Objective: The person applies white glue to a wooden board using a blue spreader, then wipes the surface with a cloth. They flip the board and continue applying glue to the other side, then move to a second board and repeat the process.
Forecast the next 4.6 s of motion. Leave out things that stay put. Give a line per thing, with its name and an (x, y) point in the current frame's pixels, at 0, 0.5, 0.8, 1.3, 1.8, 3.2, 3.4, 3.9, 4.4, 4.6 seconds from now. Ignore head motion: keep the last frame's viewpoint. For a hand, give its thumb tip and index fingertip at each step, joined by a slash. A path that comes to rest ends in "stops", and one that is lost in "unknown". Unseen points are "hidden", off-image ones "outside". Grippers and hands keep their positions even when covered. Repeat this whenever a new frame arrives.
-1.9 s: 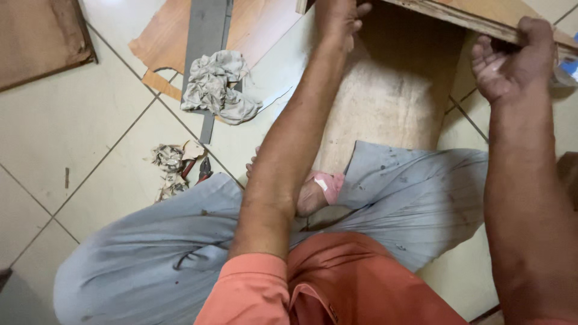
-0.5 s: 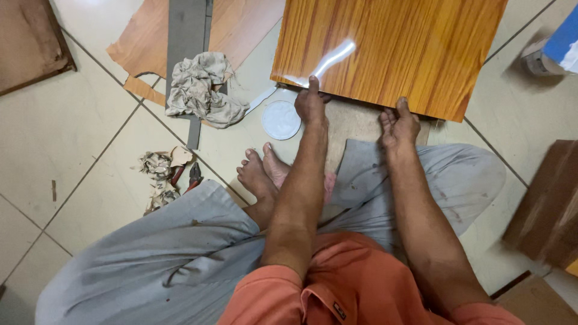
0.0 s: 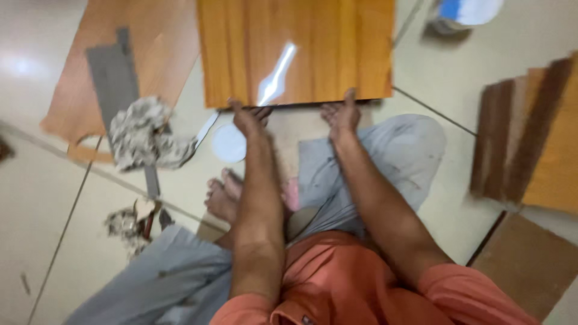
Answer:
glossy wood-grain laminated board: (296, 50) (295, 31) (295, 31) (293, 35) (293, 36) (295, 35) (296, 41) (298, 44) stops
left hand: (224, 91)/(249, 97) (220, 88)/(249, 93) (220, 88)/(251, 91) (221, 89)/(252, 91) (220, 87)/(253, 90) (284, 78)/(279, 75) (273, 67)/(259, 52) (255, 64)/(244, 52) (261, 63)/(249, 51) (261, 69)/(249, 55)
right hand: (356, 74)/(337, 83) (376, 73)/(346, 80) (391, 71)/(364, 70) (398, 88)/(363, 86) (366, 100)/(361, 99) (320, 70)/(339, 34) (330, 58)/(356, 22) (351, 47)/(381, 18) (346, 13)/outside outside

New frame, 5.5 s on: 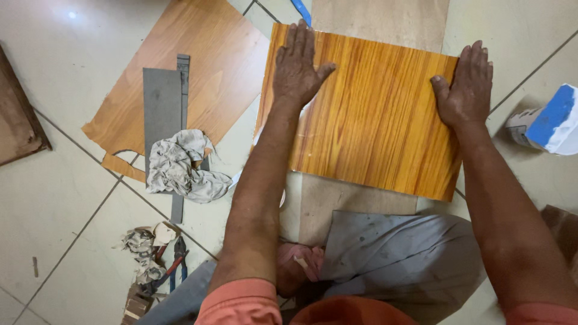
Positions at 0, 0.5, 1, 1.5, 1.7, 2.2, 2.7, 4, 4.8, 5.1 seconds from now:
glossy wood-grain laminated board: (361, 113) (361, 108) (361, 115) (403, 26) outside outside (539, 21) outside stops
left hand: (338, 64)/(309, 27) (270, 96)/(240, 76) (255, 122)/(244, 113) (271, 19)/outside outside outside (522, 19)/outside (365, 193)/(359, 174) (389, 186)/(385, 167) (411, 193)/(409, 178)
right hand: (433, 76)/(470, 45) (429, 68)/(484, 39) (422, 135)/(454, 123) (423, 107)/(434, 105) (404, 117)/(410, 101) (403, 120)/(419, 97) (388, 131)/(401, 107) outside outside outside

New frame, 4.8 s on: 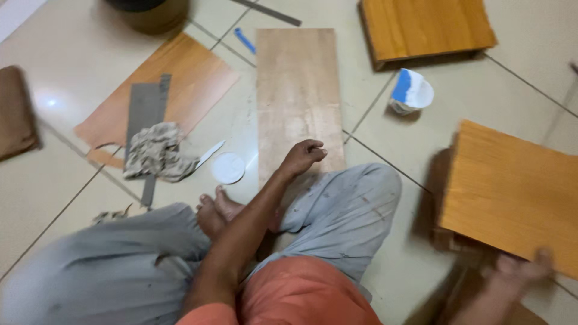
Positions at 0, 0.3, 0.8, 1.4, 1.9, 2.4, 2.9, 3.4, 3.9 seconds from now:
laminate sheet with wood-grain face and grey back: (515, 194) (484, 174) (321, 106) (292, 117) (296, 111) (298, 104) stops
white round lid: (228, 168) (228, 168) (228, 168) (228, 168) (228, 168) (228, 168) (233, 158) (230, 158) (198, 153)
left hand: (324, 153)/(322, 146) (339, 154)/(340, 151) (235, 116)/(239, 121) (230, 94)/(215, 99) (242, 94)/(230, 94) (213, 132)/(211, 135) (221, 149)/(222, 152) (215, 153)/(216, 156) (193, 135)/(186, 137)
right hand: (553, 246)/(536, 233) (489, 222)/(490, 206) (329, 145)/(328, 132) (286, 141)/(287, 134) (290, 145)/(287, 148) (299, 168)/(295, 170) (302, 156)/(300, 146) (309, 151)/(304, 143) (305, 157)/(304, 150)

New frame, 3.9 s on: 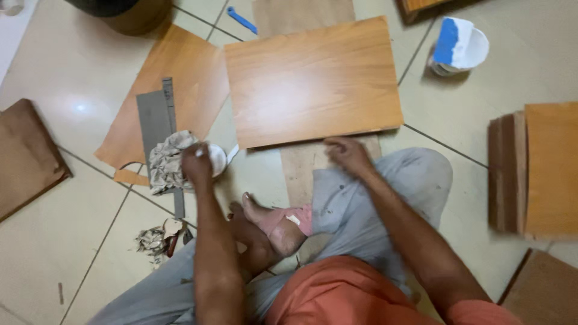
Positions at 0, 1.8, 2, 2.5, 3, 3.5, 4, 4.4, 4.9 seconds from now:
laminate sheet with wood-grain face and grey back: (313, 83) (309, 66) (313, 89) (311, 91) (311, 86) stops
white glue tub: (462, 51) (462, 51) (462, 51) (462, 51) (462, 51) (470, 47) (452, 51) (429, 87) (415, 119)
blue glue spreader: (452, 42) (452, 42) (452, 42) (452, 42) (452, 42) (456, 39) (428, 48) (394, 93) (402, 150)
left hand: (206, 139)/(199, 141) (209, 99)/(197, 87) (241, 134)/(226, 122) (241, 141)/(230, 129) (221, 135)/(207, 127) (261, 128)/(259, 121) (336, 121)/(334, 117) (374, 125)/(370, 121) (365, 143)/(368, 134)
right hand: (330, 143)/(327, 135) (417, 41)/(419, 25) (389, 109)/(405, 83) (377, 117)/(396, 91) (426, 89)/(460, 82) (463, 53)/(472, 47) (416, 75)/(470, 48) (400, 101)/(452, 75) (389, 131)/(459, 86)

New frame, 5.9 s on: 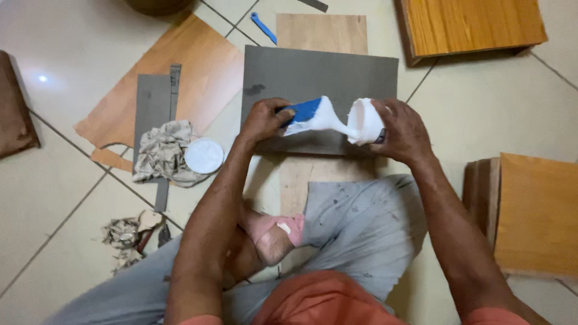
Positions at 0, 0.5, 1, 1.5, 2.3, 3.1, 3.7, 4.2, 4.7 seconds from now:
white glue tub: (368, 122) (368, 119) (371, 116) (374, 120) (376, 117) (377, 114) (452, 145) (432, 155) (432, 155)
blue glue spreader: (309, 116) (287, 128) (288, 131) (248, 127) (259, 153) (299, 151) (303, 144) (294, 142) (242, 124)
left hand: (293, 112)/(292, 106) (286, 149)/(285, 147) (271, 138)/(275, 129) (240, 130)/(230, 134) (265, 170)/(263, 168) (287, 163)/(286, 151) (293, 158)/(294, 145) (287, 149)/(286, 143) (239, 136)/(234, 127)
right hand: (371, 146)/(373, 101) (359, 140)/(388, 105) (358, 136)/(390, 104) (360, 138)/(395, 109) (362, 136)/(396, 109) (355, 125)/(391, 98) (423, 151)/(475, 143) (415, 201)/(433, 192) (387, 139)/(409, 117)

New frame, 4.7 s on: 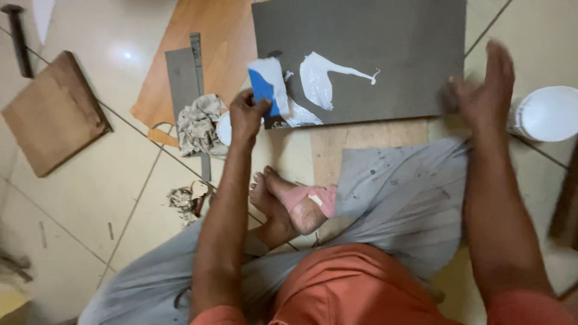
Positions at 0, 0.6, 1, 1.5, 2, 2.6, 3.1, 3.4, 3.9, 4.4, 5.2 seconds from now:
laminate sheet with wood-grain face and grey back: (359, 60) (367, 68) (362, 67) (358, 71) (372, 54) (365, 55) (366, 48) (367, 47) (361, 44) (362, 40) (369, 41)
blue glue spreader: (268, 87) (257, 106) (250, 103) (326, 50) (254, 48) (246, 16) (241, 16) (239, 13) outside outside (318, 76)
left hand: (267, 101)/(262, 91) (256, 117)/(250, 110) (251, 114)/(246, 108) (329, 76)/(328, 66) (254, 62)/(252, 60) (249, 31)/(245, 29) (244, 32)/(240, 31) (245, 29)/(242, 30) (390, 2)/outside outside (299, 79)/(303, 76)
right hand: (456, 81)/(493, 45) (431, 43)/(455, 33) (426, 40)/(448, 34) (422, 48)/(434, 46) (426, 39)/(438, 22) (424, 48)/(447, 33) (421, 49)/(461, 15) (421, 51)/(461, 17) (419, 53)/(456, 22) (415, 42)/(448, 22) (430, 49)/(462, 26)

